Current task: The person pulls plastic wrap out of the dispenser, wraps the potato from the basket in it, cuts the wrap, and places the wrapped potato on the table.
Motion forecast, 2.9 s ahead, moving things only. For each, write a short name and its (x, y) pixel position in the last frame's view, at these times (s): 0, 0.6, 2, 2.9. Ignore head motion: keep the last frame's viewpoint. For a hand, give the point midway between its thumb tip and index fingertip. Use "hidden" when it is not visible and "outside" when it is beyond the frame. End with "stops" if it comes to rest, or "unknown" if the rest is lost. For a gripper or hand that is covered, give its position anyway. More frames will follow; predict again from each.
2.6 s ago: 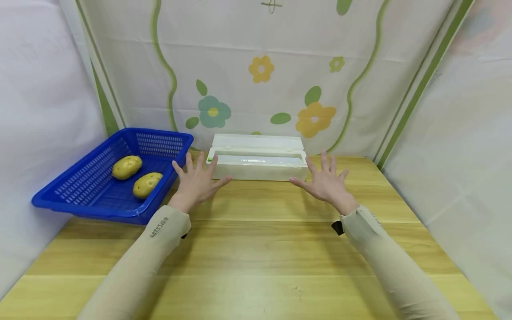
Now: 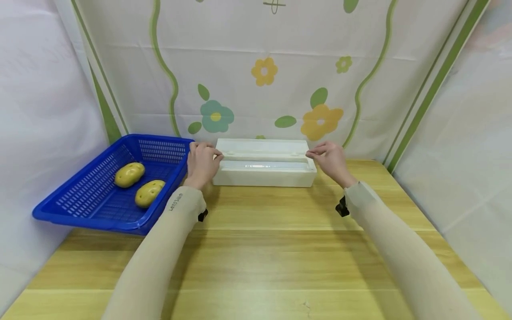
clear plastic wrap sheet: (263, 162) (265, 155) (265, 144) (266, 138)
left hand: (221, 155) (218, 143) (212, 125) (208, 110)
right hand: (309, 155) (315, 144) (324, 123) (332, 107)

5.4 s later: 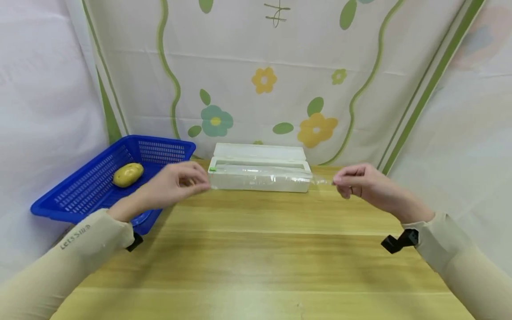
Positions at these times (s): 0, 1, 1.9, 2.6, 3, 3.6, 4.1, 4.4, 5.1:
clear plastic wrap sheet: (264, 177) (262, 212) (261, 214) stops
left hand: (206, 189) (211, 245) (202, 254) (199, 260) (210, 255) (199, 205) (153, 167) (141, 162) (145, 167)
right hand: (337, 185) (321, 258) (322, 264) (314, 265) stops

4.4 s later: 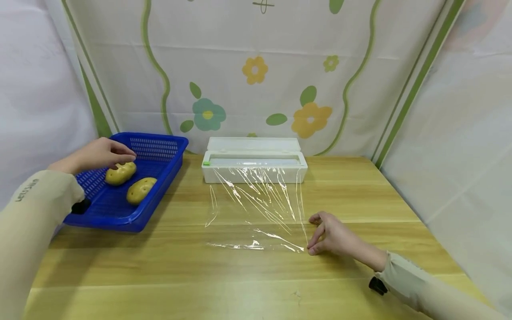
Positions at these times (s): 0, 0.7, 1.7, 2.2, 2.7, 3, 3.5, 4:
yellow potato: (141, 190) (141, 190) (141, 192) (140, 192) (142, 189) (143, 188) (143, 180) (140, 164)
left hand: (132, 159) (137, 164) (145, 182) (144, 187) (144, 185) (144, 184) (141, 176) (139, 159)

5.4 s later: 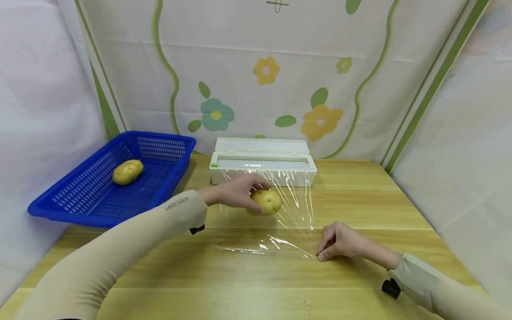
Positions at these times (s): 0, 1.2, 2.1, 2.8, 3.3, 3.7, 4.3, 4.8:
clear plastic wrap sheet: (265, 214) (266, 214) (264, 214) (264, 214) (264, 213) (264, 208) (264, 202) (262, 200)
yellow potato: (265, 202) (266, 219) stops
left hand: (267, 203) (270, 219) (241, 240) (225, 255) (222, 247) (222, 239) (223, 222) (224, 212)
right hand: (319, 260) (319, 260) (306, 247) (301, 262) (300, 259) (304, 250) (303, 227) (297, 213)

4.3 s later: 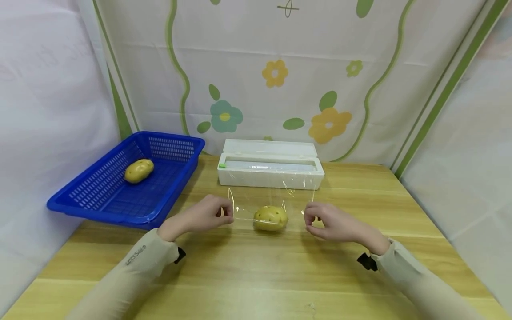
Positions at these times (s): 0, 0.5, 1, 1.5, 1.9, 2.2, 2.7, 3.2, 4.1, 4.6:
clear plastic wrap sheet: (270, 204) (268, 202) (269, 203) (269, 203) (270, 202) (270, 200) (269, 198) (271, 196) (269, 192) (269, 190)
yellow potato: (270, 219) (270, 219) (270, 219) (271, 219) (271, 217) (271, 215) (270, 210) (272, 207) (267, 198) (268, 194)
left hand: (230, 222) (231, 213) (232, 213) (262, 219) (266, 224) (265, 221) (267, 215) (267, 211) (264, 198) (264, 194)
right hand: (309, 230) (303, 216) (301, 217) (286, 225) (280, 229) (280, 225) (278, 213) (277, 212) (273, 202) (273, 198)

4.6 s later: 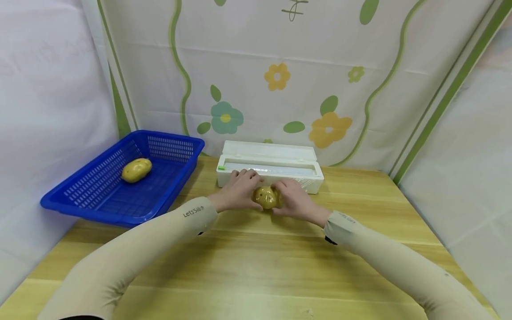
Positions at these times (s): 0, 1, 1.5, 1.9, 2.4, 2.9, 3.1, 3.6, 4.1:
left hand: (264, 197) (264, 193) (265, 191) (265, 195) (265, 195) (265, 193) (264, 191) (254, 177) (232, 163)
right hand: (272, 201) (272, 196) (274, 197) (274, 195) (272, 196) (273, 197) (273, 197) (271, 191) (248, 164)

